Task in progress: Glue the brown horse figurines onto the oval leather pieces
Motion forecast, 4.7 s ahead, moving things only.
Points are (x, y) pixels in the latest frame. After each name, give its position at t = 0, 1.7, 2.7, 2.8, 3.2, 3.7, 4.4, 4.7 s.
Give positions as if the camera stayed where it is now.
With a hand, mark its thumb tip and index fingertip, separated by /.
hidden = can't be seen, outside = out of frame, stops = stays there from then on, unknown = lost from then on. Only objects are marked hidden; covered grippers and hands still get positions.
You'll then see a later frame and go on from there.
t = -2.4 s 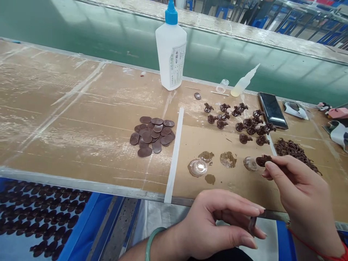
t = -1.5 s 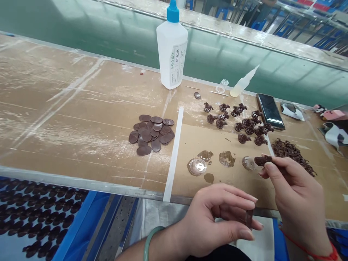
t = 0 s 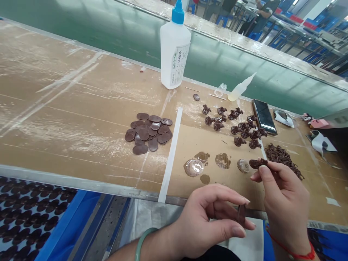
brown horse figurine: (262, 163) hidden (282, 240) (282, 240) (281, 248) (285, 256) outside outside
brown oval leather piece: (241, 215) (248, 219) (280, 253) (278, 251) (277, 254) (279, 254) outside outside
left hand: (255, 242)/(246, 205) (258, 243)/(247, 204) outside/(275, 237) outside/(274, 236) outside/(274, 237) outside/(271, 236) outside/(277, 245) outside/(276, 250)

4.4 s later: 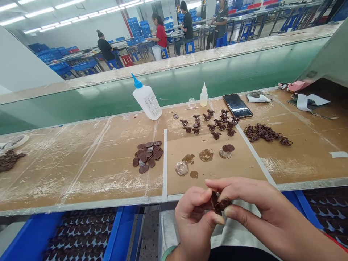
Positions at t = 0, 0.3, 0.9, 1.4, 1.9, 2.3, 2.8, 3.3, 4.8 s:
brown horse figurine: (223, 204) (224, 207) (219, 207) (215, 207) (211, 204) stops
brown oval leather piece: (215, 204) (216, 205) (214, 218) (206, 205) stops
left hand: (226, 224)/(210, 195) (226, 228)/(212, 199) outside/(217, 219) (218, 232)/(203, 202) (215, 226)/(202, 199) (214, 226)/(202, 201) stops

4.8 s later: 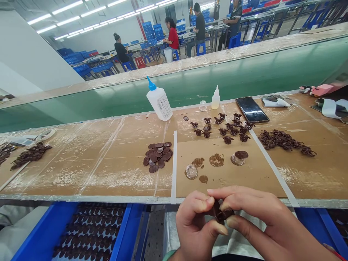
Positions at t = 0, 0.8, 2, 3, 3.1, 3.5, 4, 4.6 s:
brown horse figurine: (226, 213) (224, 205) (225, 201) (224, 200) (224, 199) (225, 197) (224, 194) (225, 192)
brown oval leather piece: (218, 212) (220, 204) (223, 204) (225, 203) (225, 202) (224, 199) (224, 197) (225, 195)
left hand: (228, 237)/(214, 209) (222, 213)/(213, 192) (223, 211)/(216, 198) (212, 198)/(215, 199) (212, 200)/(214, 198) (221, 206)/(214, 195) (213, 198)/(214, 192) (216, 198)/(214, 191)
right hand: (230, 213)/(222, 226) (234, 205)/(218, 192) (238, 204)/(219, 194) (241, 202)/(222, 193) (241, 201)/(223, 193) (240, 199)/(221, 190) (238, 195)/(222, 188) (237, 194)/(222, 187)

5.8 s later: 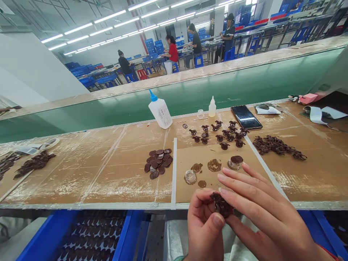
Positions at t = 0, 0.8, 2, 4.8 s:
brown horse figurine: (222, 205) (224, 205) (238, 201) (213, 145)
brown oval leather piece: (220, 207) (222, 207) (238, 205) (213, 148)
left hand: (221, 215)/(213, 197) (222, 216)/(215, 198) (219, 207)/(219, 193) (162, 200)/(167, 191)
right hand: (233, 206)/(219, 196) (236, 205)/(221, 197) (247, 200)/(232, 191) (219, 134)/(218, 135)

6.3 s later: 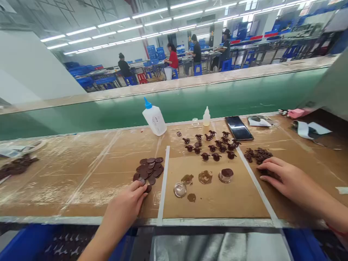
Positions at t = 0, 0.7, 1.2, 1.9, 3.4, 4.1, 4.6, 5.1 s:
brown horse figurine: hidden hidden hidden (222, 189) (239, 172) (230, 171) stops
brown oval leather piece: (147, 188) (147, 203) (190, 220) hidden (195, 219) (200, 217) (198, 216) (196, 215)
left hand: (145, 190)/(150, 191) (145, 204)/(145, 203) (191, 219)/(196, 214) (229, 234)/(229, 219) (196, 231)/(193, 212) (204, 235)/(197, 209) (202, 234)/(195, 210) (200, 232)/(194, 209)

